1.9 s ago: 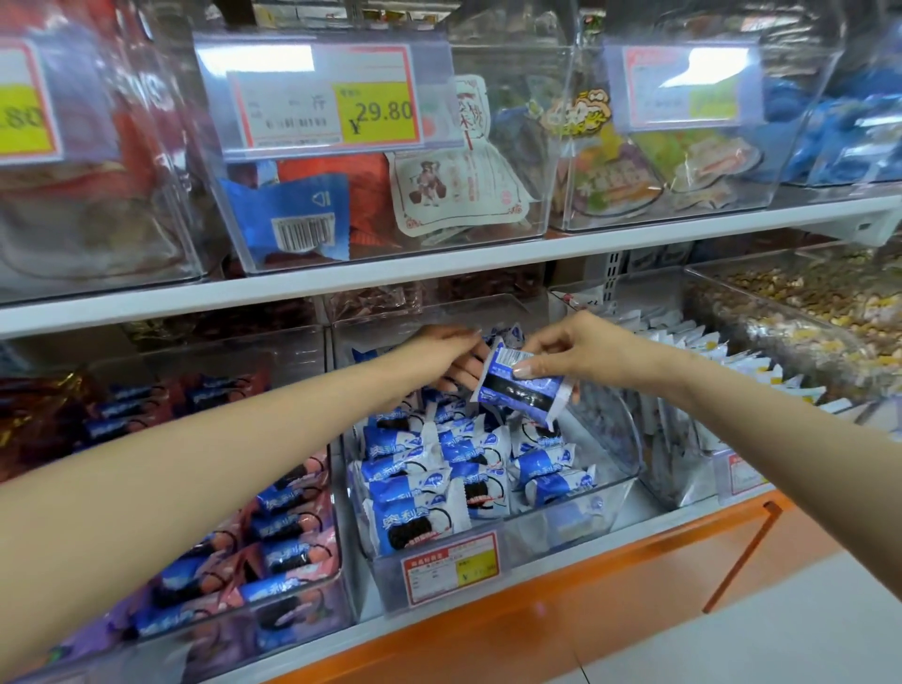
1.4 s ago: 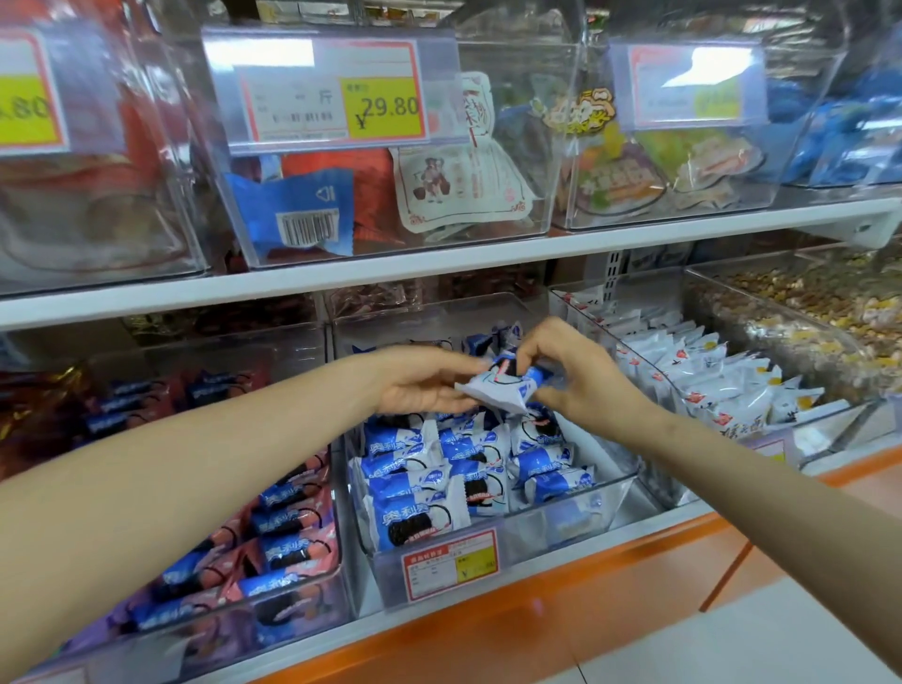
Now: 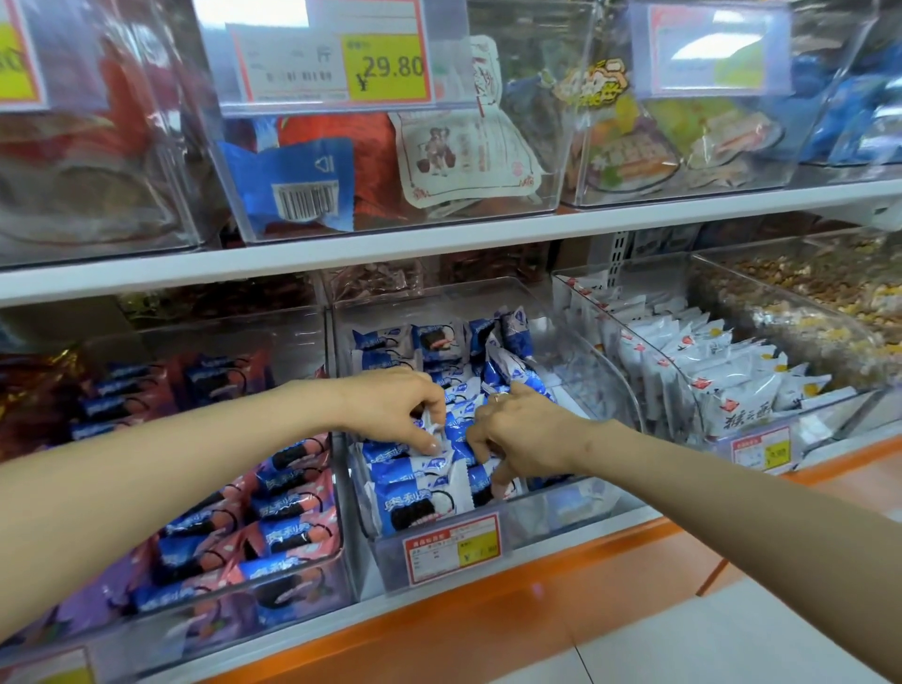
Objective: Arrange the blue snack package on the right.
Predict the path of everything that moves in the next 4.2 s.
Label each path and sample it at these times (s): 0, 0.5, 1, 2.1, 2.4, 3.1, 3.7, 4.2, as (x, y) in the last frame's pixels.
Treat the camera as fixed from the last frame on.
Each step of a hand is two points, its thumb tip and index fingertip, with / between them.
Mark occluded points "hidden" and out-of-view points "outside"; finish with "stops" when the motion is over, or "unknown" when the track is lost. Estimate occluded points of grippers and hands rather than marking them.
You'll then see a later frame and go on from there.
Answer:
blue and white cookie packet: (513, 374) (517, 374) (507, 322) (486, 337) (479, 337) (457, 362) (453, 367) (457, 375)
left hand: (446, 451)/(444, 428) (499, 377)/(519, 344) (482, 318)/(481, 299) (436, 353)/(438, 339) (450, 353)/(451, 336) (456, 361)/(455, 339) (451, 370)/(442, 345) (459, 352)/(449, 342)
right hand: (487, 489)/(479, 454) (543, 339)/(545, 338) (509, 307)/(486, 296) (519, 334)/(495, 329) (504, 326)/(499, 311) (512, 313)/(491, 315) (509, 352)/(502, 330) (467, 381)/(483, 361)

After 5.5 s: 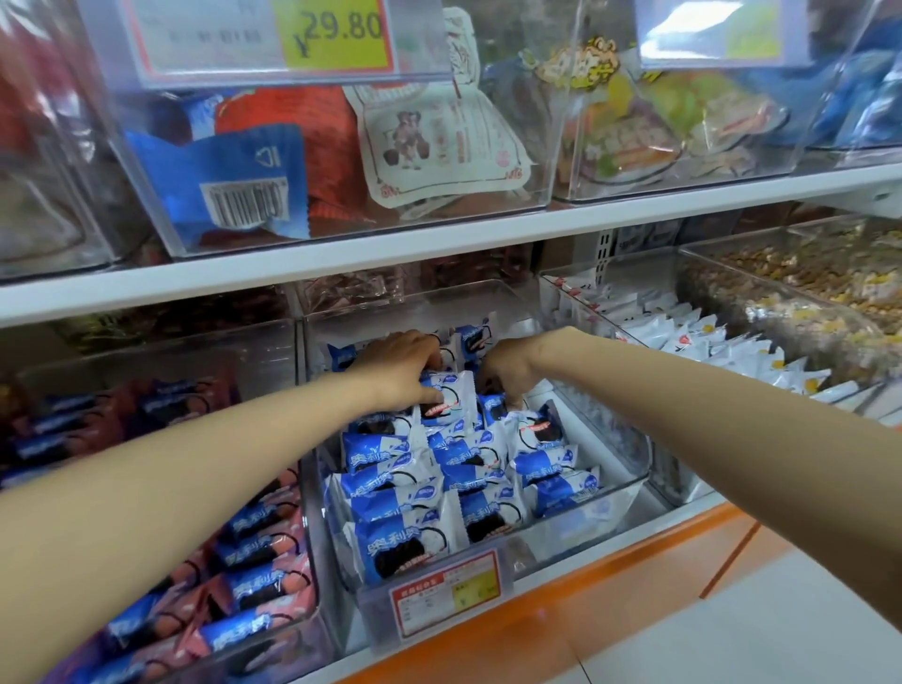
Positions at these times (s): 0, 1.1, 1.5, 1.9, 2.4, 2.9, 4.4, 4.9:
blue and white cookie packet: (536, 426) (536, 426) (536, 426) (534, 425) (503, 372) (608, 334) (506, 422) (506, 412)
left hand: (448, 392)/(437, 359) (440, 394)/(431, 360) (436, 395)/(432, 362) (438, 395)/(431, 362) (445, 377)/(436, 356) (534, 444)/(500, 421) (456, 462)/(465, 446) (469, 445)/(488, 429)
right hand: (505, 404)/(480, 381) (498, 409)/(472, 369) (498, 403)/(475, 360) (524, 433)/(495, 404) (509, 381)/(486, 345) (604, 348)/(604, 321) (528, 411)/(510, 395) (527, 385)/(505, 375)

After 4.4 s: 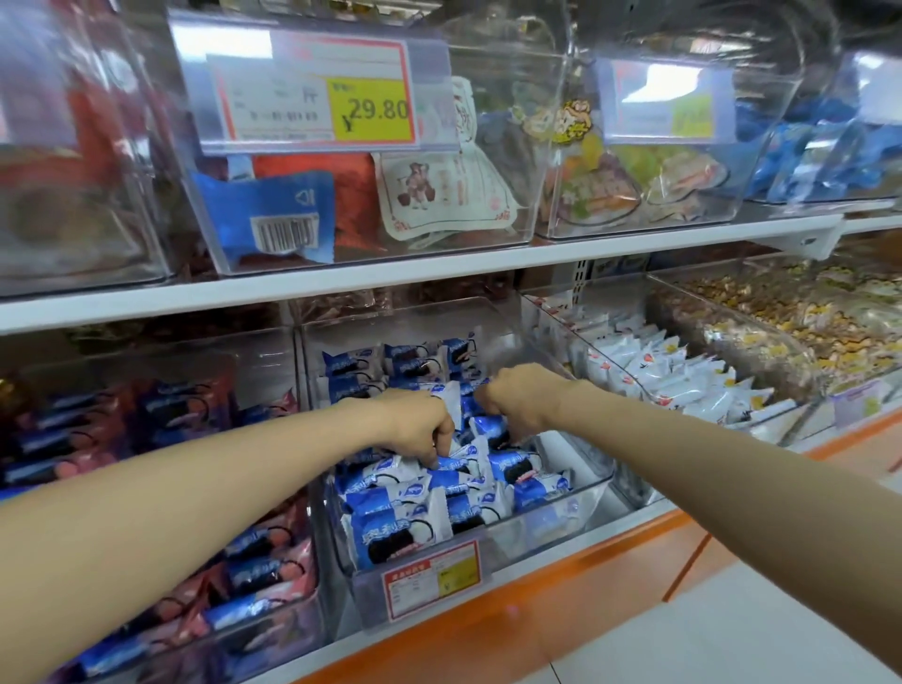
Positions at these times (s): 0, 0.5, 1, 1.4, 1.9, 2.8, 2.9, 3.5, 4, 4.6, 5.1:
blue and white cookie packet: (461, 353) (461, 353) (461, 353) (461, 353) (461, 353) (461, 353) (461, 353) (461, 353) (461, 353) (457, 356) (501, 480)
left hand: (440, 464)/(449, 451) (453, 449)/(471, 435) (438, 449)/(433, 442) (437, 455)/(428, 449) (438, 445)/(436, 447) (457, 436)/(450, 438) (455, 437)/(449, 437) (471, 527)/(449, 481) (461, 487)/(463, 480) (401, 407)/(401, 398) (442, 438)/(446, 436)
right hand: (507, 419)/(491, 404) (507, 395)/(487, 385) (511, 421)/(481, 409) (518, 473)/(517, 449) (529, 472)/(522, 462) (536, 487)/(531, 485) (533, 490)/(534, 467) (520, 472)/(526, 450) (522, 480)/(528, 453) (464, 349)/(457, 341) (507, 490)/(499, 463)

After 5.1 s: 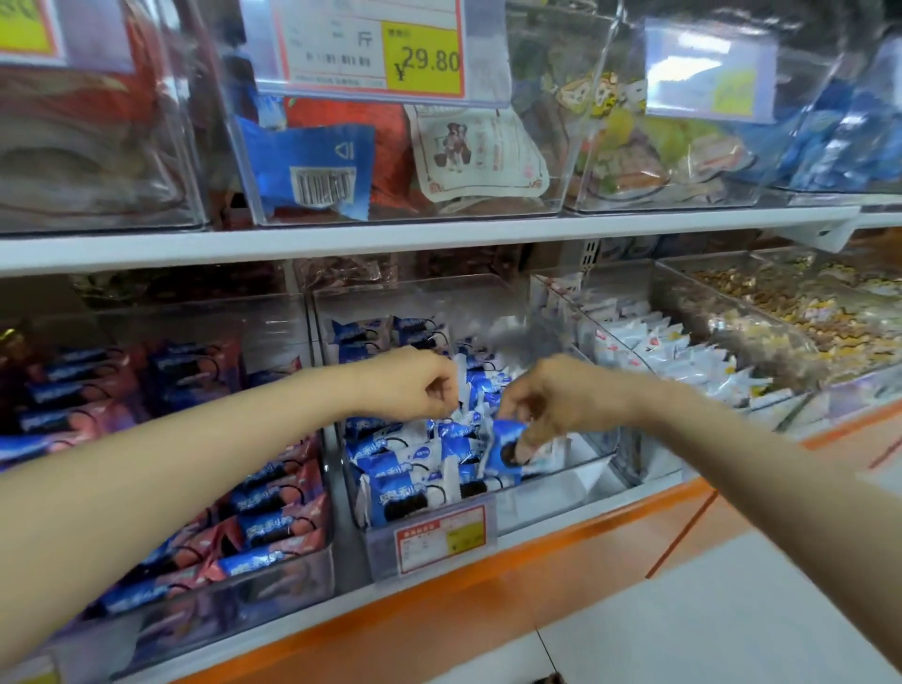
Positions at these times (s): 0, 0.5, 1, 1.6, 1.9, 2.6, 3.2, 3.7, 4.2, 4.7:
blue and white cookie packet: (454, 369) (454, 369) (448, 369) (549, 356) (555, 450) (526, 453) (541, 468) stops
blue and white cookie packet: (513, 448) (513, 479) (545, 460) (545, 460) hidden hidden hidden hidden hidden hidden
left hand: (452, 408)/(455, 407) (493, 465)/(481, 452) (436, 383)/(427, 386) (515, 476)/(542, 477) (497, 489)/(517, 471) (397, 368)/(393, 362) (387, 423)/(404, 409) (372, 420)/(370, 399) (394, 393)/(391, 381) (420, 406)/(411, 400)
right hand: (515, 460)/(507, 435) (497, 470)/(491, 469) (442, 377)/(430, 344) (547, 365)/(530, 328) (565, 453)/(533, 440) (554, 462)/(541, 454) (458, 459)/(457, 458) (417, 416)/(409, 400) (468, 378)/(452, 379) (461, 381)/(448, 378)

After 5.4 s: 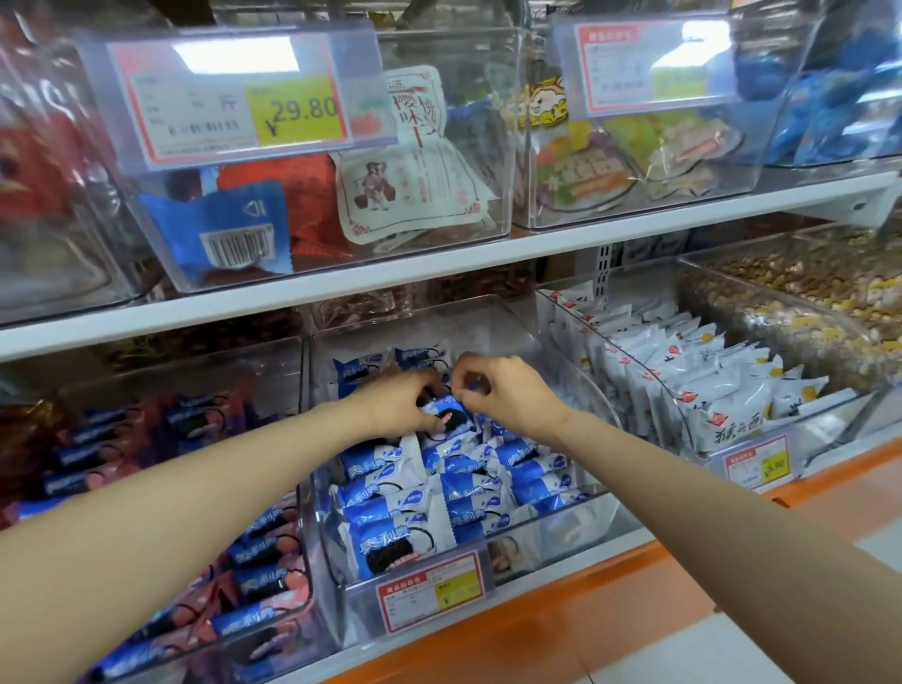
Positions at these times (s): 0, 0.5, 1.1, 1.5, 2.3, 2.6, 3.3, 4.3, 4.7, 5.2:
blue and white cookie packet: (448, 413) (455, 385) (436, 411) (438, 429) (448, 426) (448, 426) hidden hidden hidden hidden
left hand: (448, 425)/(442, 389) (426, 426)/(431, 383) (413, 430)/(429, 382) (411, 430)/(432, 386) (433, 439)/(429, 434) (437, 443)/(431, 437) (457, 460)/(444, 447) (441, 451)/(437, 457) (467, 466)/(456, 456) (450, 475)/(444, 487)
right hand: (458, 393)/(454, 392) (455, 391)/(462, 369) (441, 421)/(432, 385) (459, 431)/(434, 423) (468, 422)/(470, 423) (460, 426)/(465, 427) (488, 431)/(471, 434) (489, 478)/(481, 469) (492, 463)/(486, 450) (503, 499)/(501, 480)

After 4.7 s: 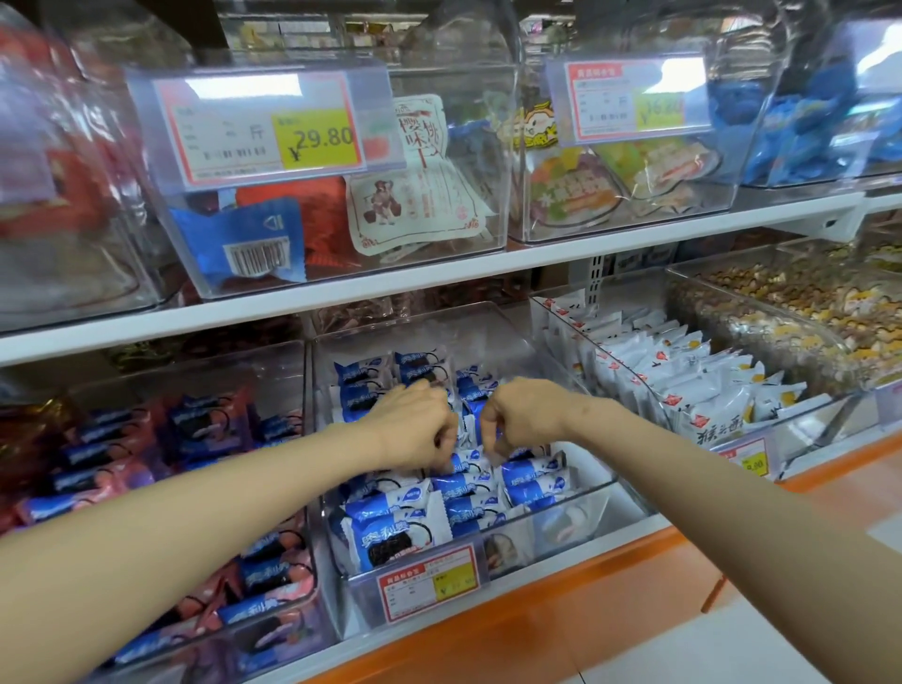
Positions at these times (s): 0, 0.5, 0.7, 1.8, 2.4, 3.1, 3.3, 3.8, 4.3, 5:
left hand: (464, 466)/(452, 456) (447, 474)/(441, 486) (444, 473)/(442, 488) (358, 422)/(367, 411) (353, 450)/(364, 438) (295, 418)/(305, 402) (298, 419)/(307, 407) (320, 428)/(323, 406) (355, 425)/(346, 408) (364, 454)/(372, 434)
right hand: (487, 463)/(481, 451) (498, 497)/(496, 480) (491, 479)/(485, 478) (537, 459)/(516, 455) (504, 400)/(485, 396) (444, 386)/(438, 378) (443, 389)/(435, 384) (389, 425)/(387, 413) (398, 427)/(398, 417) (411, 450)/(409, 448)

